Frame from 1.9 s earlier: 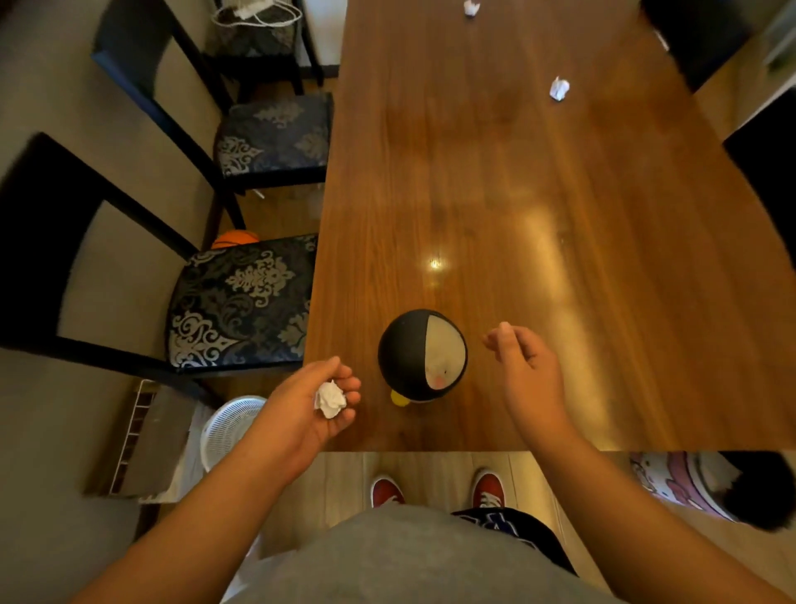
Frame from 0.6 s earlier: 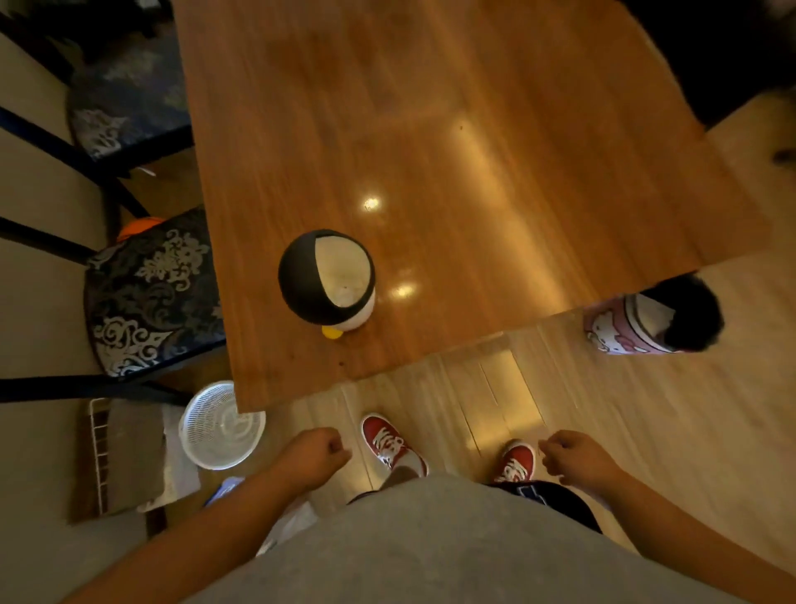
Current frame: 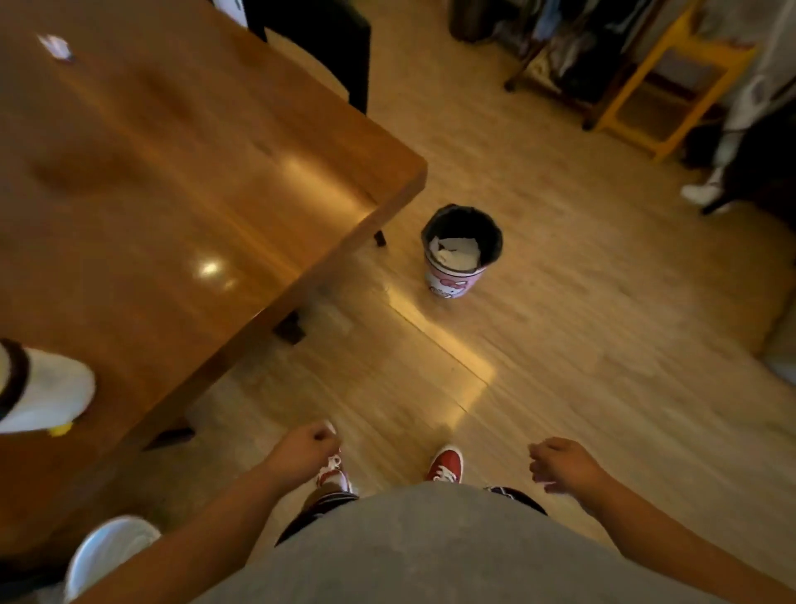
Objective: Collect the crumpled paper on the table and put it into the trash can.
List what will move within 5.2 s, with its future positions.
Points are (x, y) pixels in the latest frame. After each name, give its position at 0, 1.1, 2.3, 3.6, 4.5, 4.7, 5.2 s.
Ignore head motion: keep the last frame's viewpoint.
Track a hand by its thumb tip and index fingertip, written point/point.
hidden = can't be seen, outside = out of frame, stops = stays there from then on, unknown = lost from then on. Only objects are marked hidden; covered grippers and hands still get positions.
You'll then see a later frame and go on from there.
left hand: (340, 439)/(337, 451) (531, 202)/(521, 211) (520, 71)/(522, 75) outside outside outside outside
right hand: (531, 453)/(540, 464) (688, 263)/(690, 271) (624, 13)/(630, 23) outside outside outside outside

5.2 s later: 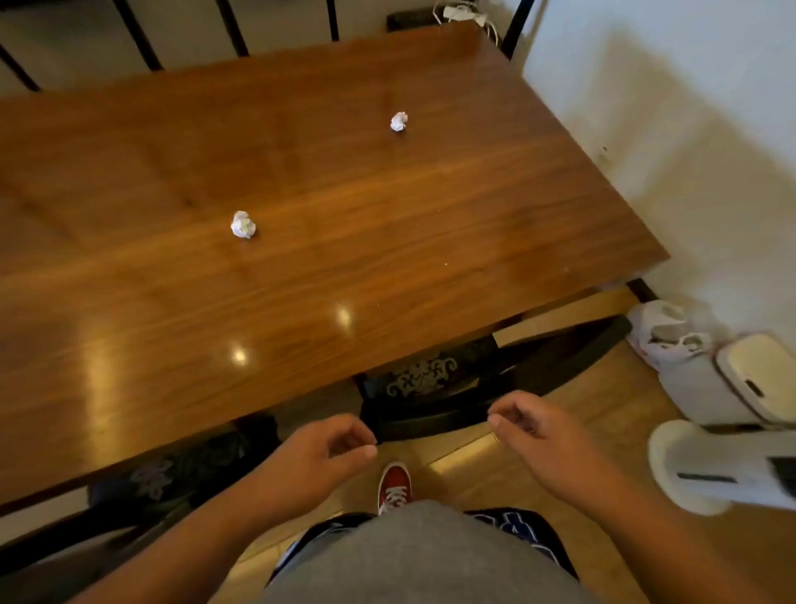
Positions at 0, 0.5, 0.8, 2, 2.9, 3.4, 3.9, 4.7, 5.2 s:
crumpled white paper ball: (243, 225) (243, 225) (241, 219) (304, 234) (356, 463) outside outside outside hidden
crumpled white paper ball: (398, 122) (398, 122) (398, 122) (395, 147) (479, 382) (477, 509) outside outside outside
left hand: (375, 449)/(380, 447) (308, 255)/(287, 243) (280, 228)/(253, 208) (296, 209)/(310, 215) (349, 422)/(367, 421) outside outside outside unknown
right hand: (490, 422)/(484, 421) (422, 220)/(418, 218) (402, 167)/(405, 162) (383, 145)/(381, 152) (467, 357)/(447, 381) (451, 495)/(452, 528) outside outside outside

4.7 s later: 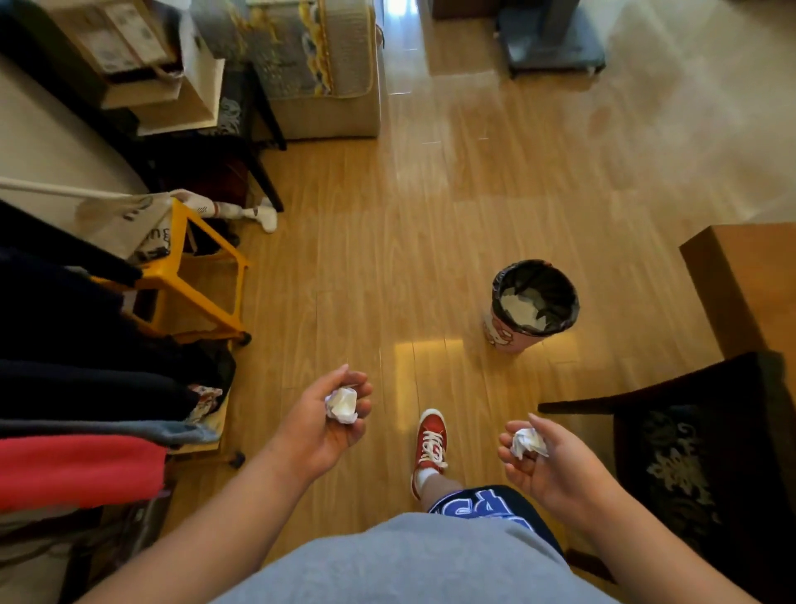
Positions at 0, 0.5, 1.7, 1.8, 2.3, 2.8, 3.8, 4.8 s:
crumpled white paper ball: (342, 405) (310, 276) (457, 11) (463, 8) outside outside outside outside
crumpled white paper ball: (529, 443) (453, 223) (564, 34) (574, 16) outside (742, 48) outside outside
left hand: (353, 369)/(367, 380) (314, 254)/(327, 260) (467, 8)/(470, 17) (472, 6)/(477, 13) outside outside outside outside
right hand: (525, 416)/(504, 427) (451, 225)/(438, 237) (561, 60)/(550, 60) (572, 43)/(561, 42) (649, 26)/(640, 19) (726, 92)/(715, 84) outside outside

